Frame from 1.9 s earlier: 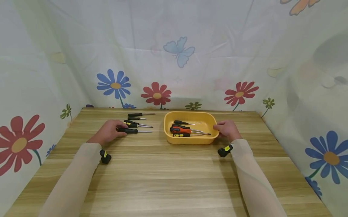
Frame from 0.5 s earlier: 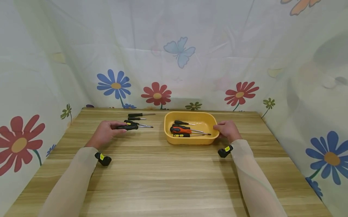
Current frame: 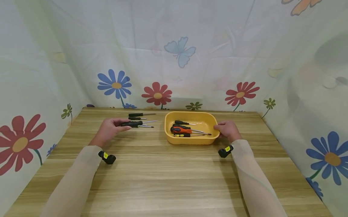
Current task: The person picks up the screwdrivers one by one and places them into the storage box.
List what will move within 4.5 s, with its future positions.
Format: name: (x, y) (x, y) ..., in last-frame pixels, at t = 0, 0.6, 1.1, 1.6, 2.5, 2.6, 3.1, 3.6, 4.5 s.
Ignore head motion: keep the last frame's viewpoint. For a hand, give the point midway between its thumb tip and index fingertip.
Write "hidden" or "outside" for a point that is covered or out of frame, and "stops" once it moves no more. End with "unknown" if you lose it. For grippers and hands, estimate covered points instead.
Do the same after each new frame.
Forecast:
large dark green screwdriver: (137, 124) (148, 122) (158, 120) (168, 118) (184, 115) (185, 116) (187, 120) (187, 125) (187, 124)
left hand: (129, 124) (139, 122) (149, 120) (159, 118) (175, 116) (176, 116) (178, 119) (179, 123) (177, 122)

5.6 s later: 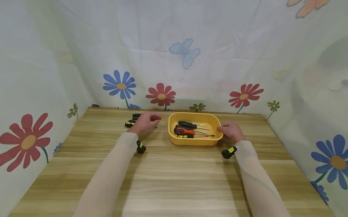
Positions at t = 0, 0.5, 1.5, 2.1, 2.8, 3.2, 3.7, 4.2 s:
black and yellow screwdriver: (131, 124) (131, 124) (139, 125) (139, 125) (138, 125) (140, 123) (145, 119) (154, 115)
left hand: (158, 119) (147, 123) (131, 123) (129, 125) (129, 124) (130, 122) (133, 118) (138, 115)

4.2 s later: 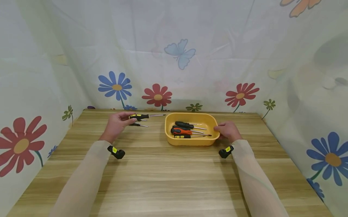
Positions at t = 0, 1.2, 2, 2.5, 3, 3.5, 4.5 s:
black and yellow screwdriver: (145, 116) (169, 120) (180, 123) (183, 124) stops
left hand: (134, 116) (159, 120) (171, 120) (175, 121) (177, 123) (176, 125) (171, 122)

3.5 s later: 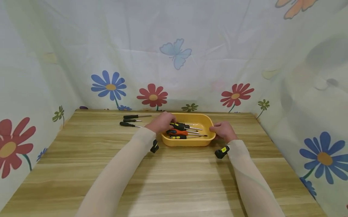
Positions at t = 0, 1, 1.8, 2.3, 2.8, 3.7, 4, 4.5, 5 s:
medium dark-handled screwdriver: (131, 125) (131, 125) (131, 125) (131, 125) (131, 124) (132, 122) (132, 122) (140, 118) (152, 119)
left hand: (171, 126) (166, 123) (135, 121) (125, 122) (123, 124) (124, 123) (126, 122) (131, 119) (142, 120)

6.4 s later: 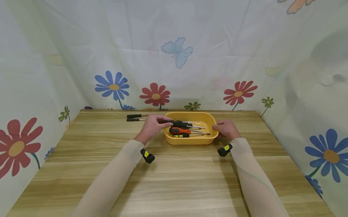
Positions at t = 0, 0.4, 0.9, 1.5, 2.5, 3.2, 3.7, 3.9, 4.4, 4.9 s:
medium dark-handled screwdriver: (177, 122) (180, 123) (182, 126) (183, 131) (183, 134) stops
left hand: (170, 122) (174, 123) (177, 126) (177, 130) (176, 132) (169, 123) (149, 118) (142, 117) (135, 116) (132, 119)

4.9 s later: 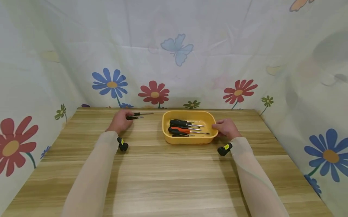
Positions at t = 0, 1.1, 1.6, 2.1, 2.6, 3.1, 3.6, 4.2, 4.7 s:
small dark-handled screwdriver: (135, 118) (135, 119) (140, 117) (148, 118) (157, 117) (170, 122) (176, 124) (181, 128) (182, 131)
left hand: (131, 117) (129, 120) (135, 118) (142, 116) (152, 117) (163, 121) (169, 123) (175, 127) (176, 129)

